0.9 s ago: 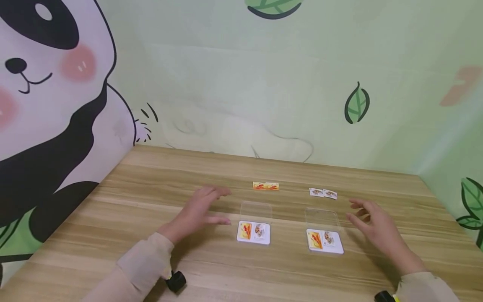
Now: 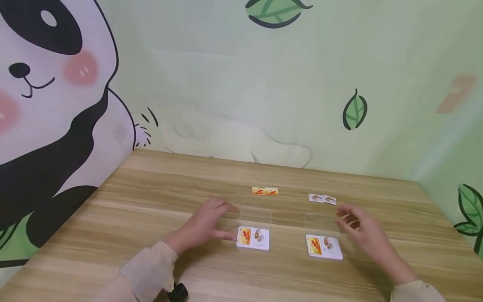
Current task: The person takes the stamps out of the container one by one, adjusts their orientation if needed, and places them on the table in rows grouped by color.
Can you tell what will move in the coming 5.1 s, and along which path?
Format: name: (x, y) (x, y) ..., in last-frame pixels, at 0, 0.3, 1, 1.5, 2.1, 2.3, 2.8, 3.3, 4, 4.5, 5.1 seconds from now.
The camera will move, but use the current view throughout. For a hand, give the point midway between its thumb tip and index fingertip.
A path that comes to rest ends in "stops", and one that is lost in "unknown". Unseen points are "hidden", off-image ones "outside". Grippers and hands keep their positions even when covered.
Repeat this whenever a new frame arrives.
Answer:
left hand: (235, 219) (235, 223) (237, 229) stops
right hand: (325, 209) (321, 210) (300, 216) (285, 215) (267, 216) (262, 217) (253, 221) (247, 225) (244, 228) stops

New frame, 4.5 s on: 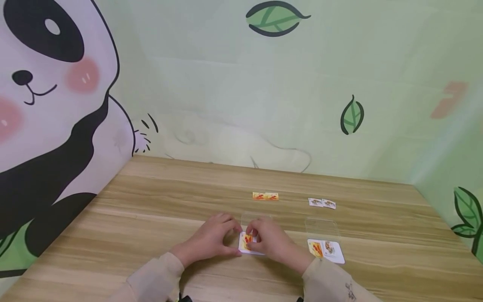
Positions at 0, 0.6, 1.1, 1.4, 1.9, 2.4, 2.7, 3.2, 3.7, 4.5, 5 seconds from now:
yellow and red stamp: (248, 241) (247, 240) (247, 241) (246, 242) (247, 242) (247, 243) (248, 241) (250, 233) (255, 220) (266, 204) (273, 196)
right hand: (245, 234) (245, 234) (245, 233) (245, 232) (244, 230) (245, 228) (247, 227) (250, 222) (257, 211) (269, 199) (274, 192)

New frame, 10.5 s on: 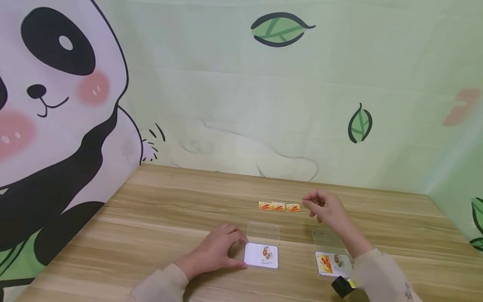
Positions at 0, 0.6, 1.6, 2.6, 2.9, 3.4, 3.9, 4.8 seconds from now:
right hand: (296, 197) (289, 205) (272, 224) (264, 239) (264, 241) (263, 246) (263, 245) (266, 241)

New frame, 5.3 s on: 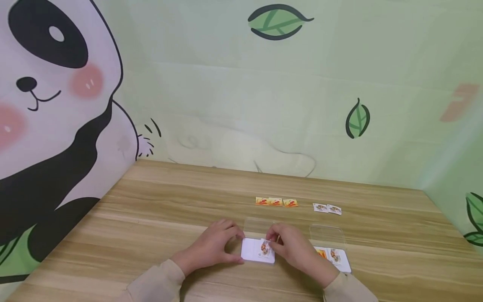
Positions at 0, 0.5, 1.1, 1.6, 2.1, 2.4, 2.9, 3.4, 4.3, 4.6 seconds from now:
white stamp with brown picture: (266, 248) (266, 249) (267, 243) (271, 236) (279, 226) (284, 221) (291, 216) (297, 211) (308, 205) (312, 205)
right hand: (264, 235) (265, 234) (267, 229) (272, 223) (279, 215) (284, 211) (291, 205) (297, 201) (307, 197) (310, 197)

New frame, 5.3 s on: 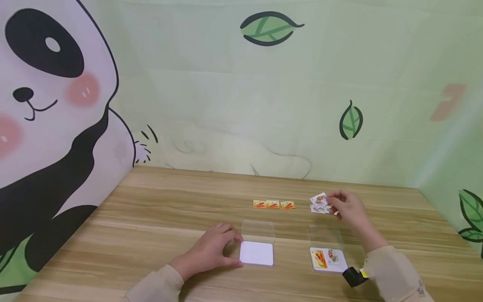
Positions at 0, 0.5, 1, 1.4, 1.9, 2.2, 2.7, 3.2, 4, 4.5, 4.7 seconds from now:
white stamp with brown picture: (319, 201) (326, 201) (334, 203) (339, 206) (345, 208) (347, 210) stops
right hand: (317, 194) (323, 195) (331, 198) (337, 200) (341, 204) (344, 206) stops

